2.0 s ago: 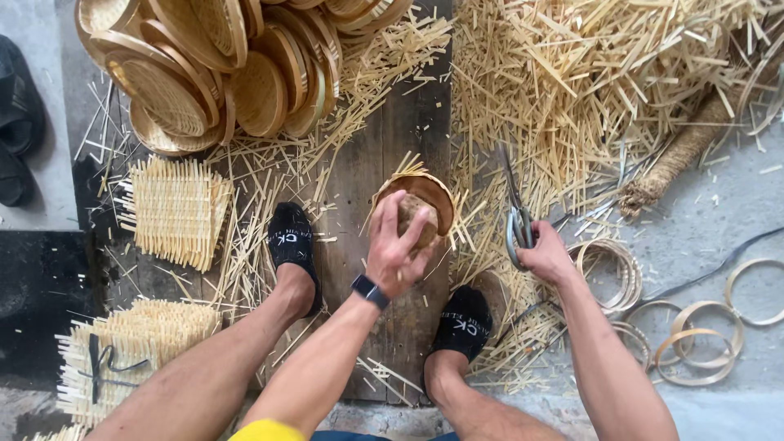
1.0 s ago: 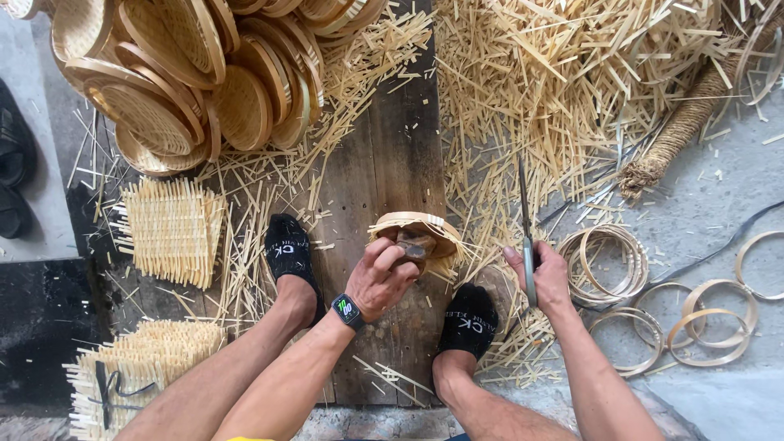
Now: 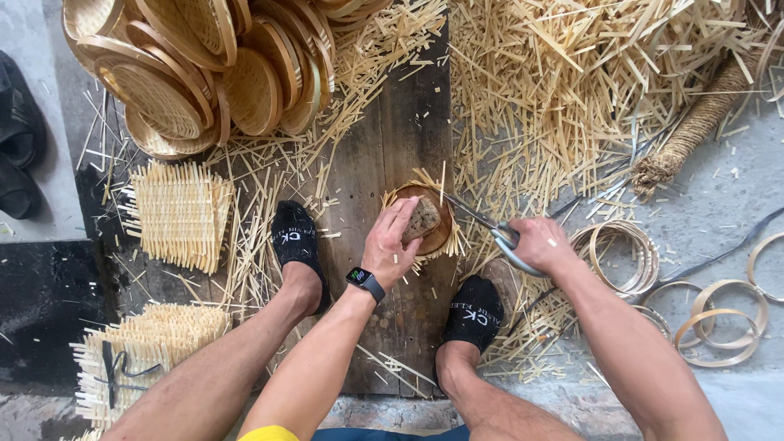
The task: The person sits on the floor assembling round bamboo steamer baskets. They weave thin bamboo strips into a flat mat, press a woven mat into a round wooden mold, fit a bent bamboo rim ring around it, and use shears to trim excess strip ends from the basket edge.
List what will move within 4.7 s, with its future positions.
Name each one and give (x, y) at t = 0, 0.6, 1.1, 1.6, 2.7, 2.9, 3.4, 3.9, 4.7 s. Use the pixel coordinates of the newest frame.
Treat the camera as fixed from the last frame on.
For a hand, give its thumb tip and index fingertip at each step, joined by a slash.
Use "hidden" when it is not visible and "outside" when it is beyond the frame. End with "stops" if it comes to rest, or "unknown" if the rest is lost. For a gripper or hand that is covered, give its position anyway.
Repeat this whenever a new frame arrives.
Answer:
large metal shears: (496, 230) (485, 214) (484, 213) (479, 205) (481, 203) (476, 202) (464, 197) (474, 204) (524, 173)
left hand: (416, 240)/(413, 196) (416, 237)/(421, 200) (435, 236)/(395, 199) (435, 232)/(395, 193) (408, 246)/(416, 194) (410, 246)/(431, 205) (430, 240)/(433, 205) (424, 243)/(413, 195) (421, 216)/(401, 201)
right hand: (510, 238)/(520, 246) (518, 223)/(525, 218) (513, 217)/(524, 214) (498, 215)/(520, 207) (517, 203)/(524, 201) (496, 222)/(519, 202) (499, 218)/(510, 201) (508, 210)/(518, 203) (524, 213)/(559, 184)

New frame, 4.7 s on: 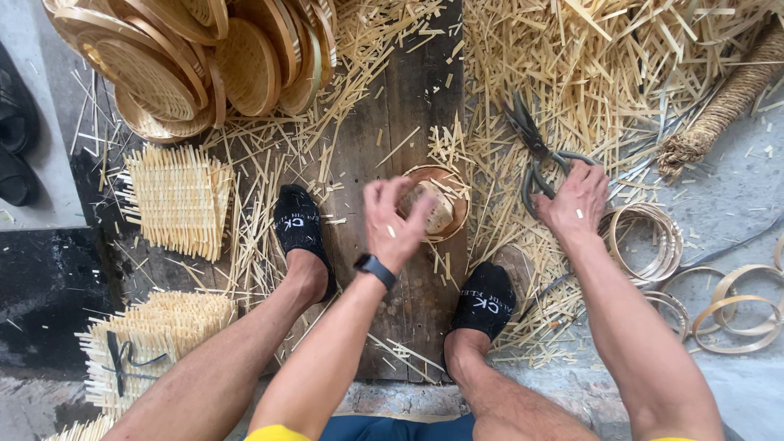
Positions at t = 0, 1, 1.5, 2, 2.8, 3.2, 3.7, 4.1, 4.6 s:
round wooden mold with block handle: (432, 205) (442, 210) (445, 208) (451, 207) (482, 212) (438, 217) (456, 207) (435, 191) (421, 193)
round woven bamboo basket: (434, 203) (442, 210) (444, 208) (444, 190) outside hidden hidden hidden hidden
woven bamboo mat: (180, 200) (180, 200) (180, 200) (180, 200) (180, 200) (180, 200) (180, 200) (185, 196) (296, 163)
left hand: (429, 199)/(408, 183) (409, 216)/(408, 208) (424, 221)/(426, 212) (436, 191)/(436, 185) (321, 28)/(335, 49) (420, 191)/(424, 185) (369, 183)/(353, 163) (235, 195)/(219, 192) (318, 179)/(332, 194)
right hand: (536, 195)/(575, 164) (480, 215)/(477, 213) (478, 214)/(477, 215) (454, 219)/(459, 209) (515, 224)/(478, 210) (474, 199)/(450, 186) (479, 201)/(479, 192) (473, 200)/(468, 193) (504, 173)/(476, 178)

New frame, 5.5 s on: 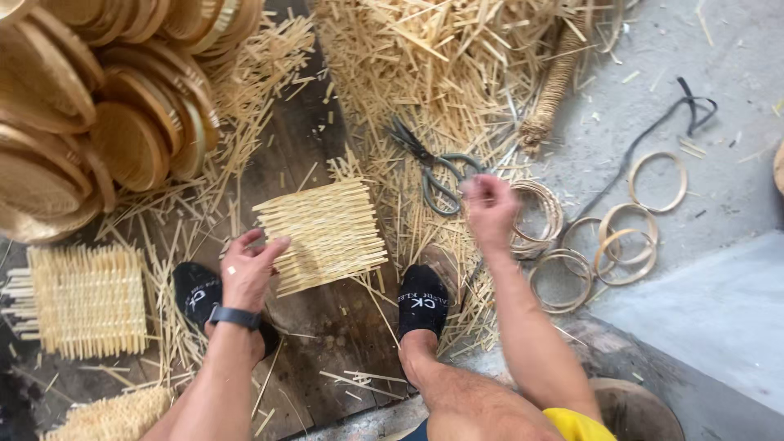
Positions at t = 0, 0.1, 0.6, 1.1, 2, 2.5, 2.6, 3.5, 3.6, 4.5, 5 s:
bamboo rim ring: hidden hidden hidden hidden (642, 213) (382, 309) (380, 312) (376, 277) (373, 270) (345, 218) (334, 219)
thin bamboo rim ring: hidden hidden (524, 220) (573, 223) stops
bamboo rim ring: hidden hidden hidden hidden (549, 247) (538, 264) stops
left hand: (285, 243)/(260, 232) (268, 239)/(237, 230) (220, 218)/(182, 207) (253, 210)/(228, 195) (267, 209)/(255, 198) (337, 199)/(344, 257) (323, 212)/(330, 267) (347, 224)/(334, 247) (342, 222)/(326, 248) (311, 225)/(302, 211) (301, 221)/(293, 213)
right hand: (467, 186)/(472, 185) (552, 182)/(562, 181) (552, 198)/(556, 195) (620, 195)/(613, 192) (658, 210)/(655, 206) (356, 260)/(355, 251) (356, 267)/(352, 257) (389, 221)/(405, 241) (382, 224)/(403, 244) (379, 204)/(380, 195) (367, 203)/(370, 196)

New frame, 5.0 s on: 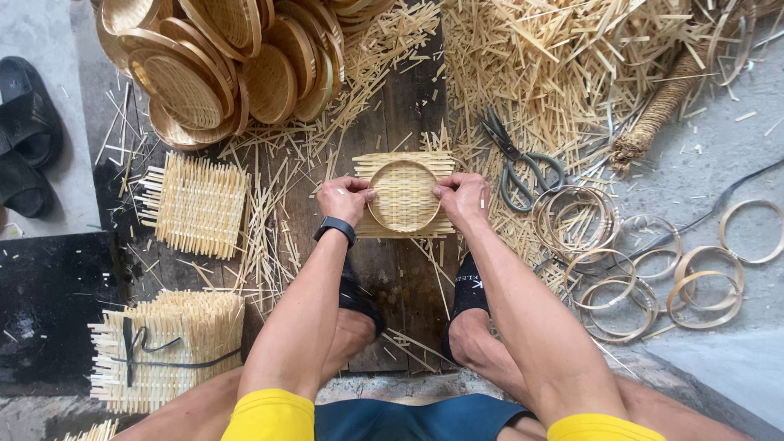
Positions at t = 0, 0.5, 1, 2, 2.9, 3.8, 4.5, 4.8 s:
large metal shears: (514, 157) (514, 157) (514, 157) (514, 157) (508, 174) (488, 222) (488, 196) (477, 199)
round wooden mold with block handle: hidden hidden hidden hidden (399, 196) (413, 196) (421, 201) (417, 205)
woven bamboo mat: (403, 195) (403, 195) (403, 195) (408, 197) (422, 182) (420, 178) (426, 192) (421, 198)
left hand: (373, 190)/(367, 182) (377, 189)/(370, 180) (398, 161)/(398, 154) (413, 162)/(409, 168) (412, 223)/(396, 179) (431, 202)/(393, 177) (423, 220)/(417, 175) (412, 222)/(425, 177)
right hand: (437, 189)/(441, 183) (437, 188)/(442, 180) (433, 195)/(432, 213) (429, 179)/(435, 190) (509, 205)/(526, 181) (480, 243)/(509, 225) (510, 200)/(520, 198) (502, 194)/(508, 192)

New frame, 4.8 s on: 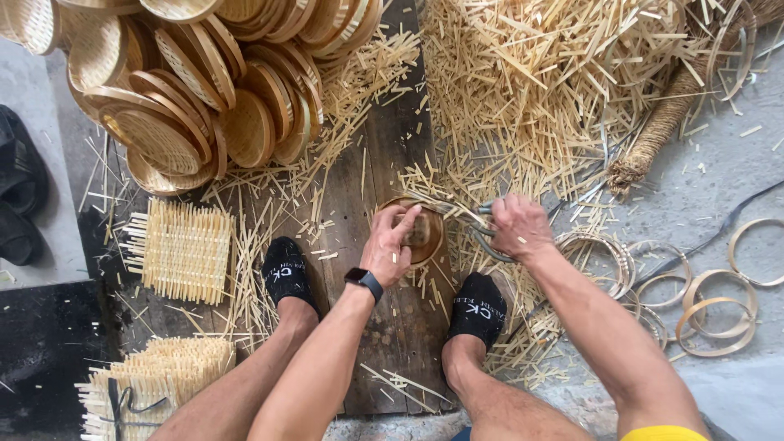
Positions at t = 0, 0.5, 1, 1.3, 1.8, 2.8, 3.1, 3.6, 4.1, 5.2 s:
large metal shears: (473, 220) (468, 216) (467, 215) (473, 214) (471, 210) (464, 216) (460, 212) (513, 185) stops
round wooden mold with block handle: (412, 230) (403, 226) (401, 229) (408, 228) (406, 226) (405, 229) (408, 230) (406, 232) (418, 248) (418, 248)
woven bamboo mat: (413, 229) (404, 224) (400, 227) (408, 226) (406, 224) (405, 228) (408, 229) (407, 232) (418, 245) (413, 230)
left hand: (406, 249)/(418, 204) (421, 253)/(391, 204) (417, 246)/(388, 209) (407, 255)/(409, 213) (407, 256)/(411, 215) (412, 260)/(418, 221) (415, 257)/(412, 212) (400, 223)/(371, 193) (408, 218)/(403, 213) (400, 248)/(400, 236)
right hand: (499, 213)/(505, 211) (496, 220)/(507, 218) (494, 223)/(501, 214) (495, 221)/(504, 209) (487, 235)/(509, 205) (495, 225)/(503, 214) (482, 235)/(501, 212) (517, 219)/(546, 197) (445, 233)/(447, 232) (461, 236)/(454, 245)

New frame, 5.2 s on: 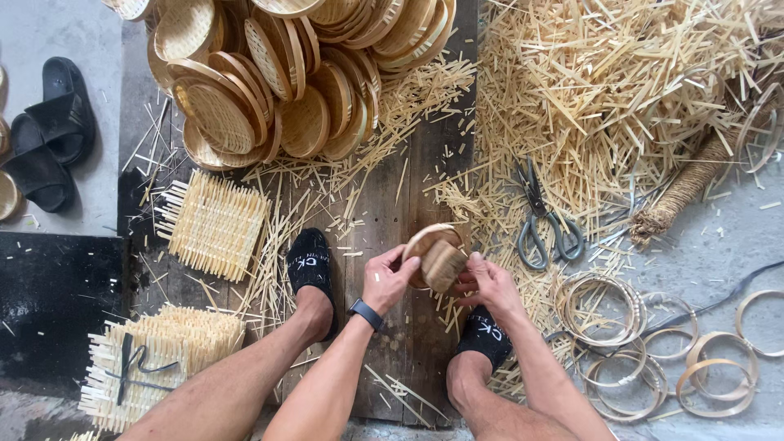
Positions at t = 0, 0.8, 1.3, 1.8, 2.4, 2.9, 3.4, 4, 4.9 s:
round wooden mold with block handle: (440, 261) (504, 265) (446, 267) (424, 240) (417, 258) (417, 258) hidden hidden hidden
woven bamboo mat: (432, 245) outside outside stops
bamboo rim ring: (435, 249) outside outside stops
woven bamboo mat: (214, 225) (214, 225) (214, 225) (218, 215) (218, 217) (408, 233) (431, 242) (421, 236) (421, 236)
bamboo rim ring: hidden hidden hidden hidden hidden hidden hidden (589, 311) (456, 328)
left hand: (415, 260)/(417, 249) outside (430, 232)/(440, 249) (276, 231)/(238, 209) (230, 234)/(228, 225) (380, 252)/(386, 247) (404, 236)/(394, 228) (368, 216)/(333, 199) (432, 225)/(427, 274)
right hand: (476, 259)/(467, 267) (527, 270)/(509, 250) (485, 255)/(462, 247) (463, 257)/(458, 249) (493, 255)/(486, 254) (503, 234)/(479, 234) (459, 246)/(464, 237) (597, 291)/(623, 292) (448, 275)/(451, 272)

